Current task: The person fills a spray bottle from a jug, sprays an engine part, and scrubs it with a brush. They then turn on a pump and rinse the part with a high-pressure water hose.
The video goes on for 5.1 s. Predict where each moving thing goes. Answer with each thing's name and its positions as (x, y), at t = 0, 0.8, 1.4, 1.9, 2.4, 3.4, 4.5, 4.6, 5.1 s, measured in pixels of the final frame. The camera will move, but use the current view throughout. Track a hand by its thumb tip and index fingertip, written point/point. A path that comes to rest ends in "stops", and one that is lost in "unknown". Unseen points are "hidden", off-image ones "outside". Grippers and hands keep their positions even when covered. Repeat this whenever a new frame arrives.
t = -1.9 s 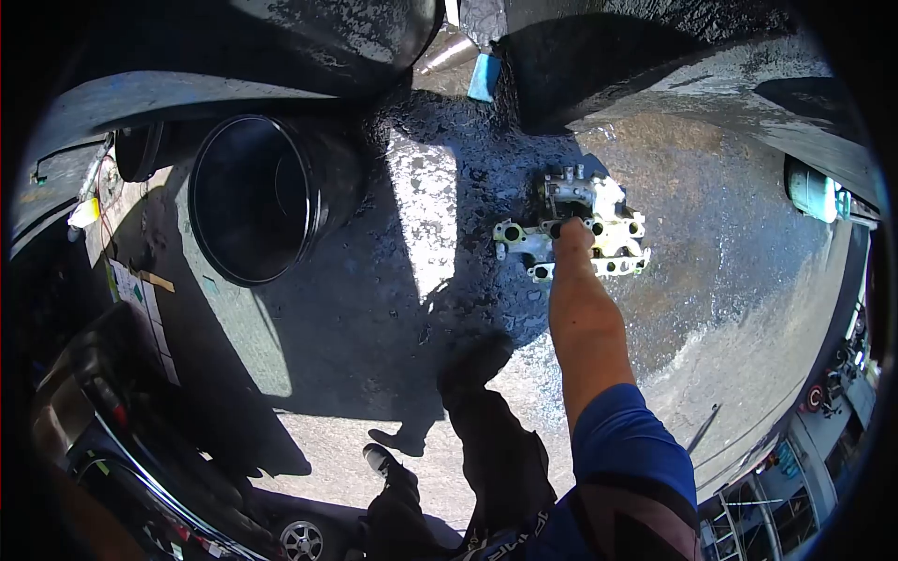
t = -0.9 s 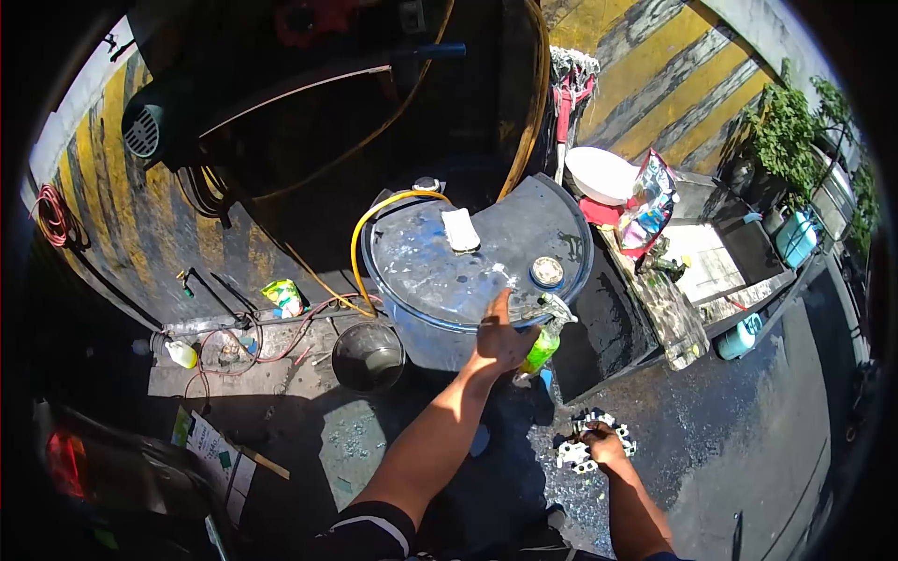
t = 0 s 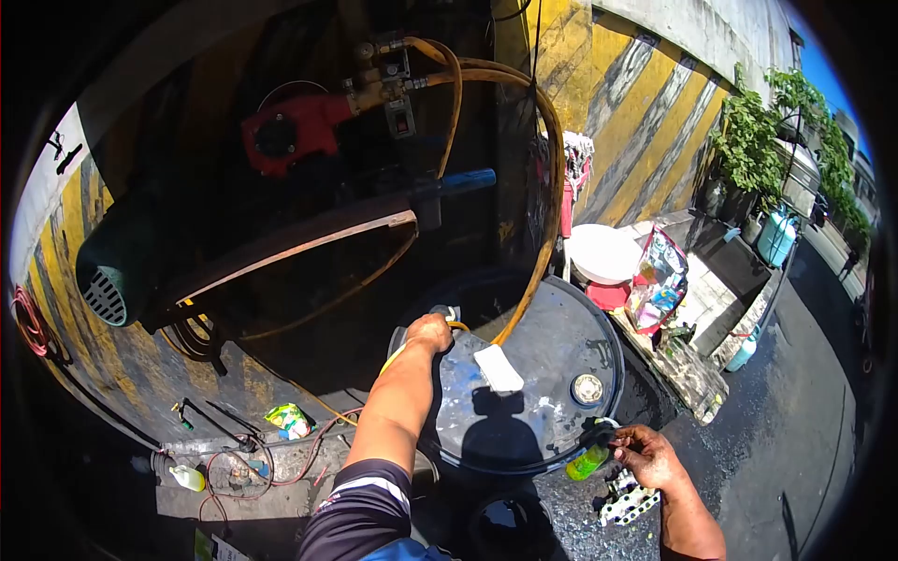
yellow pressure hose with spray nozzle: (428, 327) (365, 393) (411, 365) (386, 383) (416, 357) (348, 377) outside outside outside
left hand: (445, 330)/(441, 325) (333, 436)/(331, 437) (396, 371)/(385, 373) (370, 384)/(360, 386) (417, 347)/(409, 334) (338, 386)/(335, 375) outside outside outside
right hand: (616, 453)/(617, 437) (441, 104)/(435, 88) (424, 128)/(422, 121) (407, 102)/(403, 87) (414, 114)/(412, 106) (427, 154)/(423, 142) outside outside outside

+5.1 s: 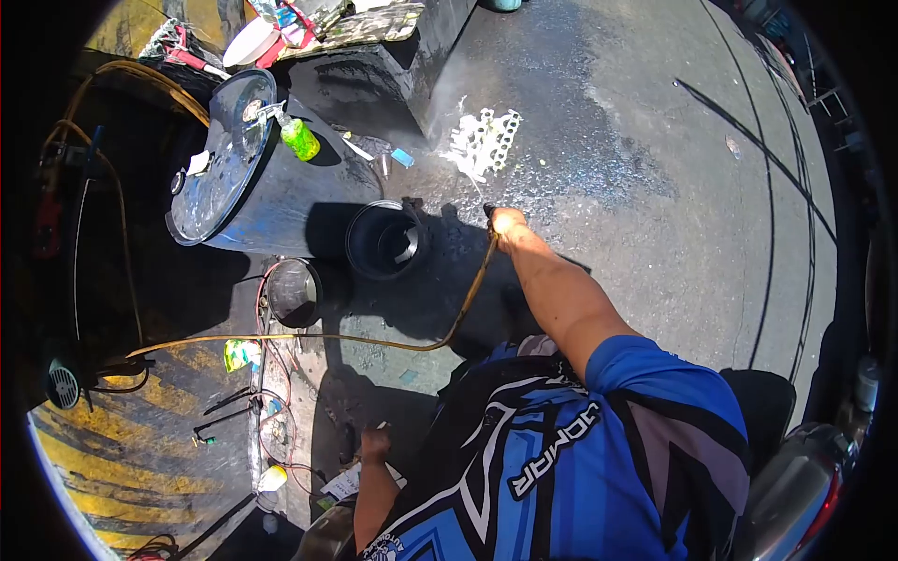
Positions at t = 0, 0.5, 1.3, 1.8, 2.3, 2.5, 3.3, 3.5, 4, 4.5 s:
yellow pressure hose with spray nozzle: (492, 236) (511, 210) (512, 200) (515, 193) (510, 195) (512, 194) (517, 184) (520, 182) (520, 182) (530, 180)
left hand: (391, 426)/(386, 422) (414, 413)/(407, 411) (431, 431)/(427, 427) (439, 426)/(439, 426) (441, 425)/(441, 426) (439, 424)/(439, 426) (442, 419)/(444, 422) stops
right hand: (485, 208)/(489, 216) (508, 187)/(504, 191) (511, 181)/(507, 184) (513, 170)/(509, 173) (507, 179)/(505, 180) (508, 178)/(507, 178) (516, 161)/(512, 162) (519, 159)/(514, 162) (521, 158)/(514, 162) (534, 158)/(530, 159)

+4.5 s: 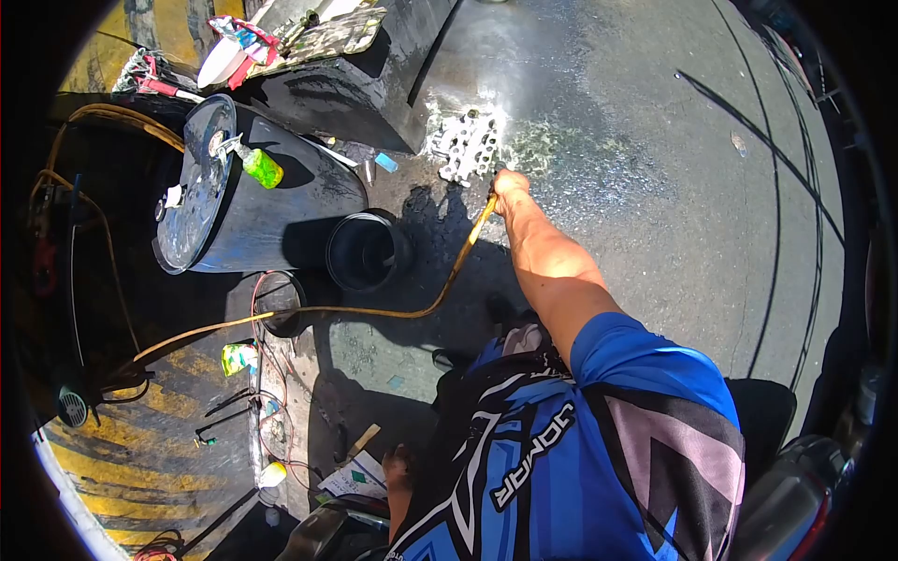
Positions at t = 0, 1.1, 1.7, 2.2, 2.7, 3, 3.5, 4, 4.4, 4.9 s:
yellow pressure hose with spray nozzle: (494, 201) (501, 210) (501, 218) (500, 225) (500, 228) (499, 231) (491, 254) (497, 271) (510, 269) (513, 263)
left hand: (404, 446)/(406, 445) (405, 448)/(406, 448) (403, 447)/(403, 444) (404, 448)/(407, 448) (405, 450)/(404, 444) (404, 454)/(402, 449) (388, 464)/(387, 457) (377, 478)/(377, 475) (396, 481)/(396, 479) (392, 483)/(392, 480)
right hand: (498, 177)/(494, 178) (506, 187)/(502, 187) (501, 197)/(498, 199) (501, 203)/(499, 204) (499, 207)/(497, 211) (498, 210)/(496, 212) (489, 231)/(486, 233) (495, 250)/(492, 250) (508, 247)/(505, 247) (512, 239)/(508, 240)

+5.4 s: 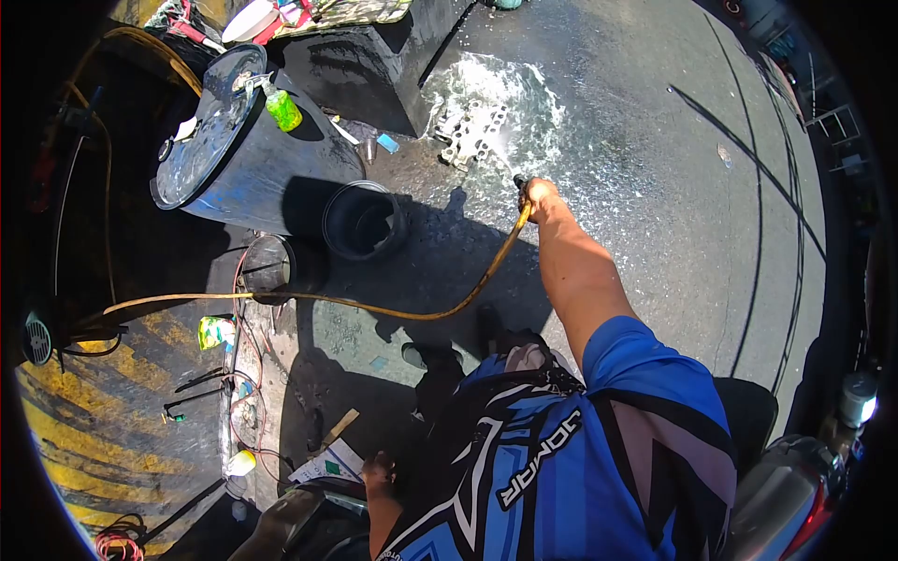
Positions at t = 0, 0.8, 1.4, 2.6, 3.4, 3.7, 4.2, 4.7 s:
yellow pressure hose with spray nozzle: (526, 208) (528, 210) (527, 212) (503, 210) (491, 200) (494, 193) (497, 182) (432, 227)
left hand: (384, 452)/(382, 449) (384, 451)/(384, 449) (386, 452)/(384, 447) (382, 451)/(383, 450) (378, 457)/(379, 457) (378, 455)/(378, 455) (377, 451)/(377, 449) (361, 459)/(361, 455)
right hand: (527, 185)/(523, 184) (528, 188)/(525, 187) (528, 189)/(524, 188) (498, 189)/(496, 191) (487, 177)/(485, 179) (490, 173)/(487, 178) (494, 161)/(491, 165) (432, 207)/(432, 212)

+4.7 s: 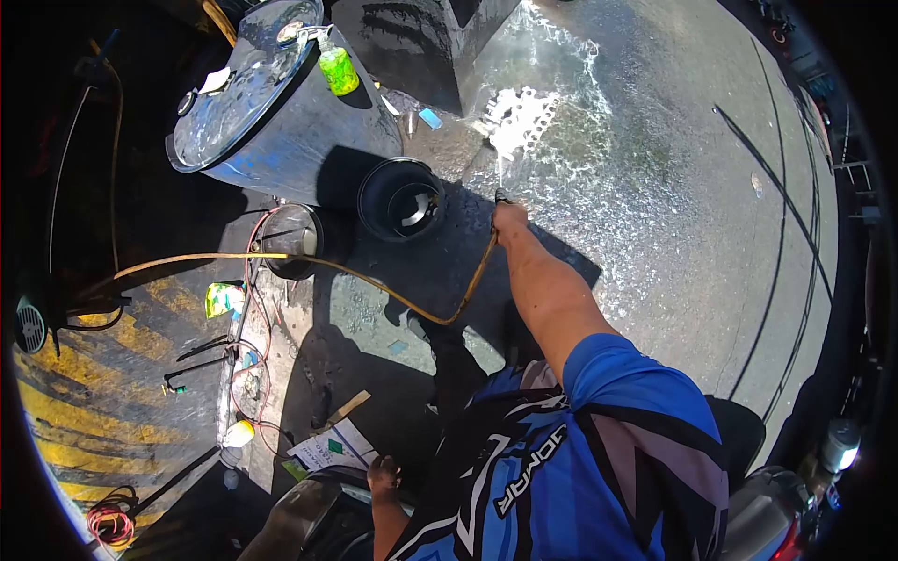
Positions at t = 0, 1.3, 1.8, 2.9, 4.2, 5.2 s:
silver metal engine intake manifold: (516, 121) (516, 121) (516, 121) (520, 114) (561, 133) (561, 133)
yellow pressure hose with spray nozzle: (497, 227) (431, 219) (430, 218) (440, 172) (451, 166) (436, 179)
left hand: (392, 460)/(390, 455) (356, 427)/(357, 425) (371, 249)/(368, 247) (442, 167)/(442, 176) (453, 162)/(450, 171) (347, 204)/(348, 196)
right hand: (500, 206)/(499, 210) (429, 205)/(435, 201) (429, 208)/(435, 204) (493, 124)/(510, 129) (550, 166)/(556, 162) (447, 164)/(440, 165)

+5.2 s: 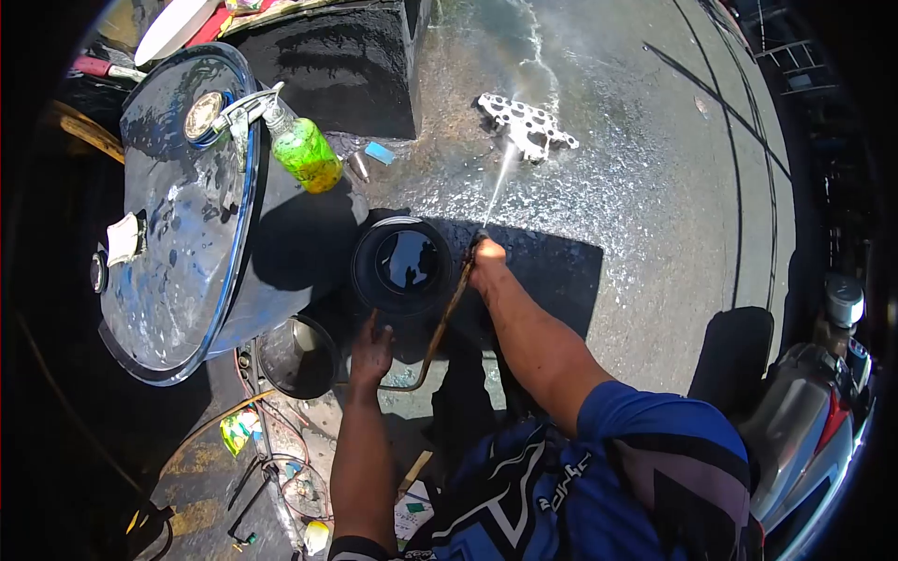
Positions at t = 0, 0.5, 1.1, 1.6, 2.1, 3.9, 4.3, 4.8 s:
yellow pressure hose with spray nozzle: (473, 255) (478, 235) (492, 203) (501, 187) (505, 188) (510, 190) (513, 187) (517, 186)
left hand: (388, 332)/(376, 315) (387, 506)/(386, 497) (403, 487)/(399, 479) (417, 478)/(412, 473) (412, 468)/(405, 466) (445, 356)/(443, 355) (443, 349)/(440, 346) (434, 355)/(431, 352)
right hand: (478, 232)/(472, 238) (484, 210)/(481, 212) (499, 183)/(497, 184) (505, 169)/(503, 171) (508, 167)/(507, 170) (513, 171)/(511, 173) (517, 178)/(513, 177) (520, 176)/(518, 178)

